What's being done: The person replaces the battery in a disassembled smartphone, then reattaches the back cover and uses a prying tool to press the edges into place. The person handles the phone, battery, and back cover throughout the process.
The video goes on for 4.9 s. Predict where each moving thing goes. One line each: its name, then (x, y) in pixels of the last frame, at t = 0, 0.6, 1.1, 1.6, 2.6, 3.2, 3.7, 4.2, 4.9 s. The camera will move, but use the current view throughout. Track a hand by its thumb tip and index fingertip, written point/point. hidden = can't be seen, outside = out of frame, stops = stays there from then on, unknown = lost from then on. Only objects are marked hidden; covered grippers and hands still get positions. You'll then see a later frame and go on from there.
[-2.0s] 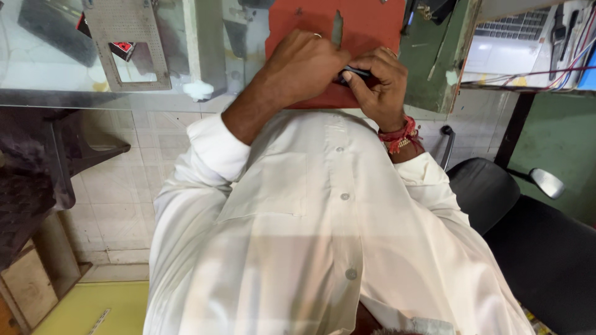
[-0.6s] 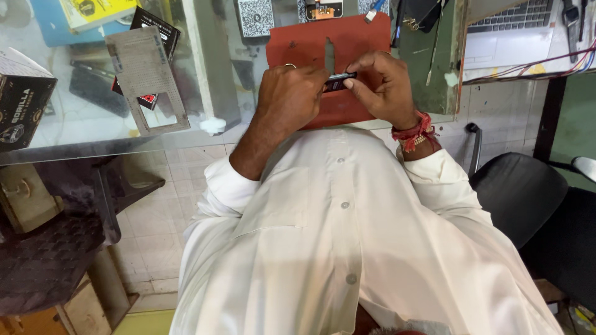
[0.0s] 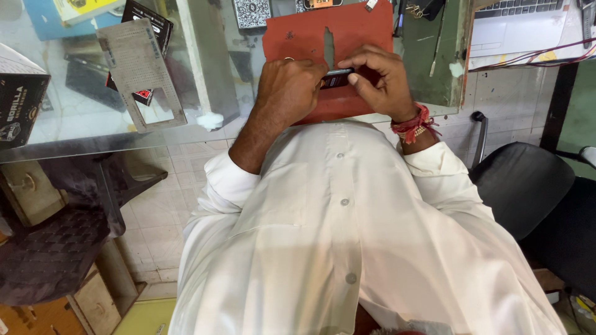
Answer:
black smartphone: (331, 78) (330, 80) (328, 82) (328, 84) (328, 83) (319, 68) (323, 65) (331, 71) (333, 81)
left hand: (319, 81)/(318, 79) (317, 84)/(319, 81) (319, 83)/(318, 81) (318, 86)/(326, 36) (313, 83)/(315, 79) (309, 70)/(310, 56) (315, 66)/(313, 48) (333, 71)/(331, 46) (339, 72)/(340, 57)
right hand: (353, 76)/(346, 67) (340, 78)/(348, 74) (358, 63)/(365, 52) (375, 69)/(371, 60) (347, 80)/(359, 71) (372, 45)/(369, 50) (339, 57)/(339, 41) (348, 63)/(358, 48) (346, 69)/(354, 58)

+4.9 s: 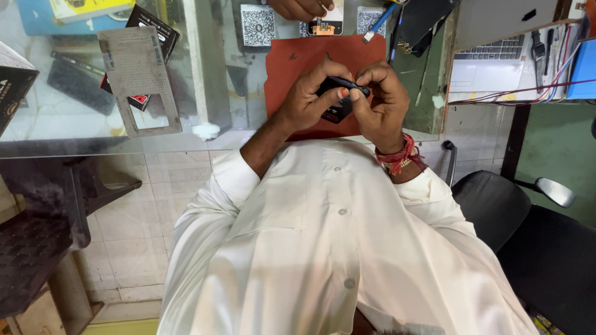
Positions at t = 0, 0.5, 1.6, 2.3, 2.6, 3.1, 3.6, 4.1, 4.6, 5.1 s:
black smartphone: (339, 99) (323, 84) (320, 94) (319, 97) (319, 103) (320, 104) (323, 108) (321, 108) (325, 99) (328, 102)
left hand: (345, 92)/(347, 78) (305, 59)/(304, 47) (303, 83)/(301, 73) (302, 93)/(299, 62) (306, 98)/(313, 90) (302, 98)/(309, 88) (315, 107)/(314, 100) (314, 108)/(312, 102) (322, 97)/(324, 91) (319, 102)/(322, 94)
right hand: (352, 89)/(360, 80) (330, 109)/(344, 84) (333, 108)/(342, 96) (327, 100)/(331, 92) (324, 106)/(331, 87) (333, 100)/(339, 92) (331, 103)/(337, 96) (330, 105)/(336, 95) (414, 74)/(442, 38) (340, 102)/(345, 93)

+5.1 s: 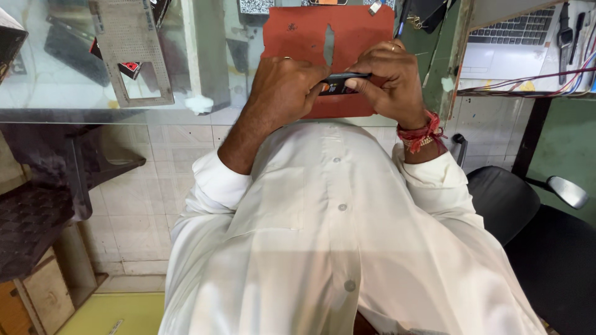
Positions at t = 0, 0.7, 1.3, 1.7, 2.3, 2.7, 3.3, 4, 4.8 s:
black smartphone: (331, 84) (351, 63) (308, 71) (316, 70) (312, 74) (304, 75) (303, 71) (330, 72) (318, 73)
blue and black precision screwdriver: (401, 20) (401, 20) (401, 20) (401, 20) (401, 20) (401, 20) (398, 9) (382, 34) (308, 41)
left hand: (321, 84)/(324, 75) (338, 75)/(339, 63) (285, 68)/(283, 50) (291, 72)/(284, 55) (307, 87)/(307, 69) (322, 107)/(312, 81) (310, 97)/(299, 70) (328, 122)/(331, 82) (330, 110)/(327, 75)
right hand: (344, 84)/(350, 74) (339, 91)/(341, 77) (327, 89)/(318, 74) (328, 98)/(330, 73) (333, 96)/(325, 76) (333, 90)/(329, 74) (400, 28)/(407, 27) (394, 26)/(395, 10) (324, 42)/(295, 15)

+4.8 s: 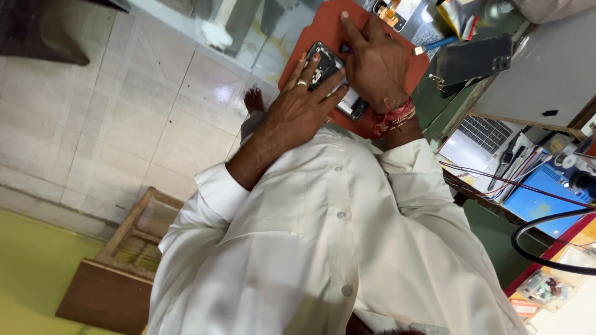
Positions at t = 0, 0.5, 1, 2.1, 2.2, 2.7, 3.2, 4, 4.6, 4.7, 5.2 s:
blue and black precision screwdriver: (346, 48) (368, 59) (370, 59) (361, 58) (375, 55) hidden hidden (380, 54) (346, 59) (342, 52) (363, 57)
left hand: (331, 121)/(344, 88) (334, 121)/(340, 80) (335, 118)/(336, 80) (335, 118)/(338, 78) (336, 117)/(332, 84) (337, 112)/(333, 85) (337, 113)/(335, 83) (336, 119)/(335, 83) (338, 110)/(336, 80) (336, 116)/(334, 81) (335, 113)/(332, 84)
right hand: (354, 56)/(344, 16) (369, 63)/(362, 32) (377, 65)/(369, 27) (365, 62)/(359, 32) (382, 62)/(374, 37) (360, 69)/(343, 44) (356, 75)/(342, 47) (386, 67)/(380, 40) (355, 62)/(339, 34) (351, 57)/(337, 25) (373, 66)/(359, 31)

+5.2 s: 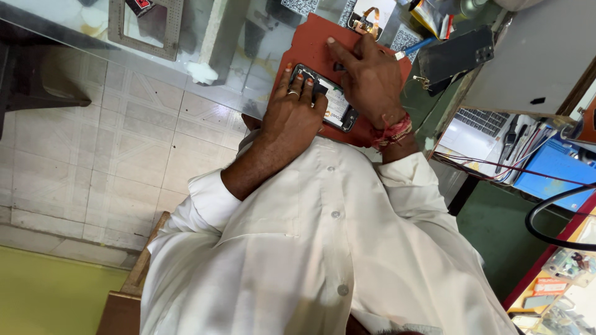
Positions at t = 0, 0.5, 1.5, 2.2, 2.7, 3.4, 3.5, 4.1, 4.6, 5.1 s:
blue and black precision screwdriver: (339, 67) (338, 73) (345, 83) (345, 66) (349, 66) (345, 81) (364, 61) (364, 58) (356, 57) (356, 56)
left hand: (320, 123)/(314, 96) (319, 112)/(317, 91) (321, 116)/(316, 93) (319, 116)/(317, 91) (319, 110)/(318, 91) (318, 110)/(317, 92) (320, 115)/(318, 91) (316, 113)/(318, 87) (318, 121)/(316, 86) (313, 118)/(315, 86)
right hand: (350, 74)/(331, 43) (348, 75)/(331, 48) (354, 90)/(341, 66) (355, 69)/(342, 44) (358, 73)/(347, 48) (350, 85)/(340, 62) (365, 70)/(360, 47) (361, 61)/(388, 37) (352, 59)/(371, 38) (353, 58)/(370, 35)

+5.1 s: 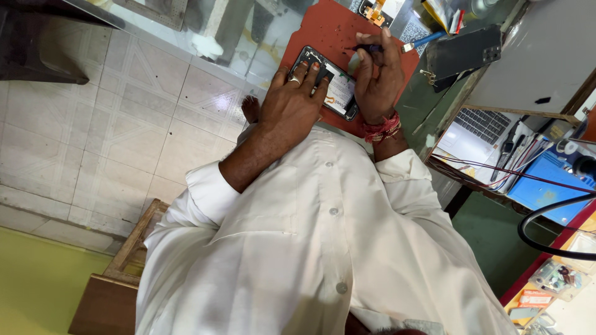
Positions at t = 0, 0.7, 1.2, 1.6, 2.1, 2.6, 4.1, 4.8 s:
black smartphone: (325, 83) (321, 82) (316, 80) (318, 80) (318, 80) (317, 80) (316, 72) (314, 69)
blue and black precision screwdriver: (369, 48) (350, 50) (332, 43) (331, 43) (328, 47) (321, 50) (306, 29) (305, 21)
left hand: (318, 110)/(323, 77) (315, 97)/(319, 75) (315, 97)/(319, 75) (319, 105)/(318, 78) (314, 98)/(317, 78) (313, 97)/(316, 78) (316, 95)/(316, 73) (324, 116)/(317, 69)
right hand: (365, 50)/(385, 28) (346, 53)/(367, 29) (332, 49)/(347, 22) (329, 49)/(343, 23) (327, 51)/(339, 30) (318, 52)/(325, 33) (295, 32)/(295, 2) (304, 24)/outside

